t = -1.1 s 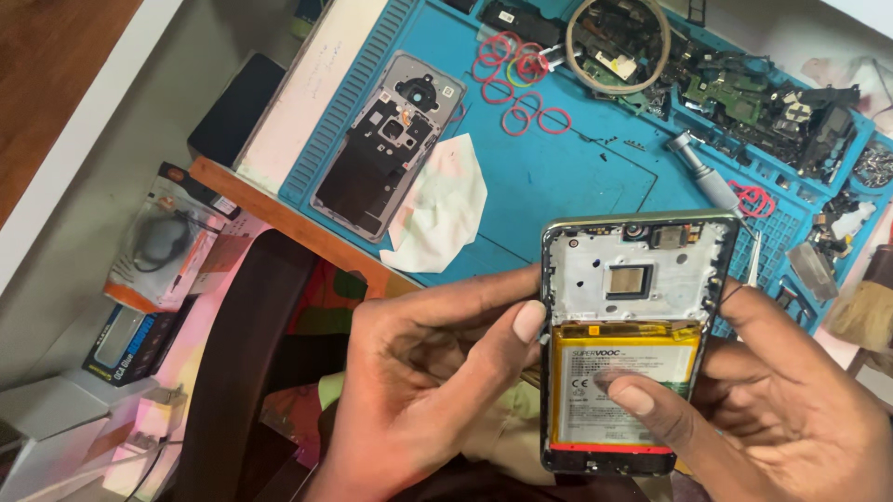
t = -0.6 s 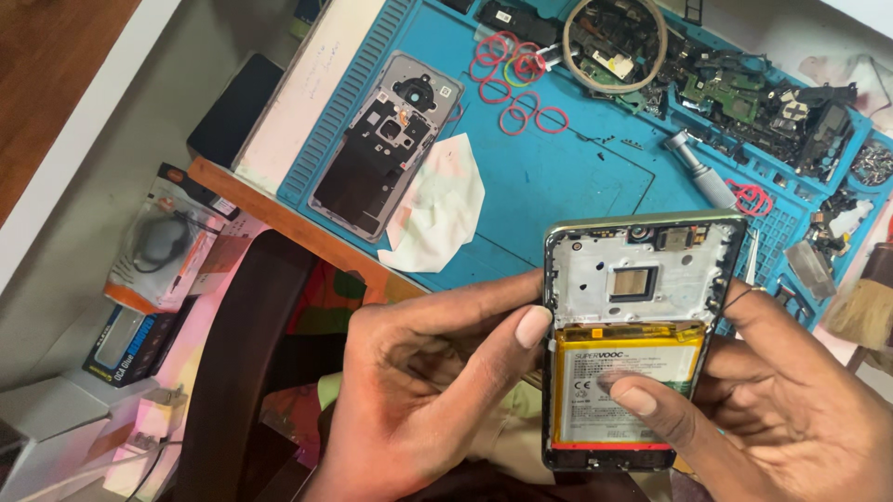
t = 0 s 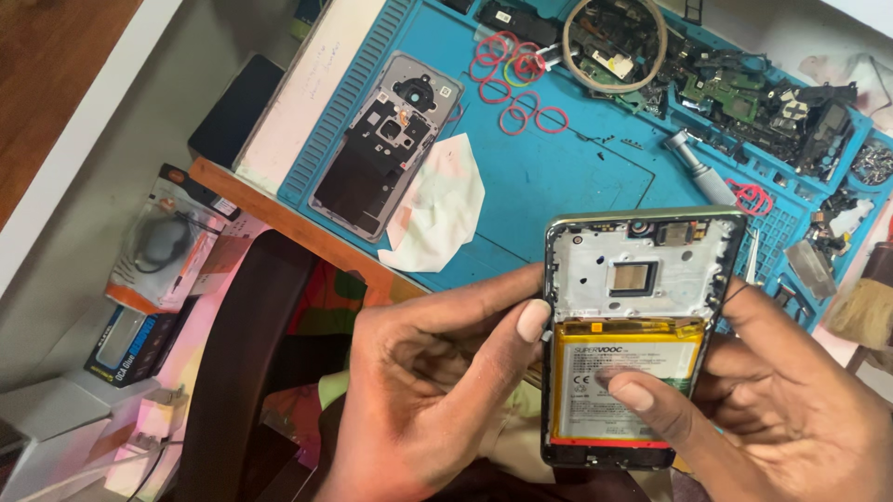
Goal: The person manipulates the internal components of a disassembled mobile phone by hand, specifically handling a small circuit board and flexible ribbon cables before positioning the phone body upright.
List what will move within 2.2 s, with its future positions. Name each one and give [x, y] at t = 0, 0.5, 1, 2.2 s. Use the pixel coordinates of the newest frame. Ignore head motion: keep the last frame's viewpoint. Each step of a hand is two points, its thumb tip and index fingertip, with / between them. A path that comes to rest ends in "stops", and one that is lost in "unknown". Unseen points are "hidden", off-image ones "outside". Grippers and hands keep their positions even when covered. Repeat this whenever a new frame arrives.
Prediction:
open phone body with yellow-edged battery: [631, 337] [628, 341] [621, 341] [581, 306]
left hand: [537, 320]/[559, 267] [545, 306]/[558, 264] [552, 317]/[568, 283] [529, 261]/[557, 242]
right hand: [629, 385]/[656, 272] [635, 381]/[662, 263] [628, 371]/[631, 259] [576, 328]/[605, 231]

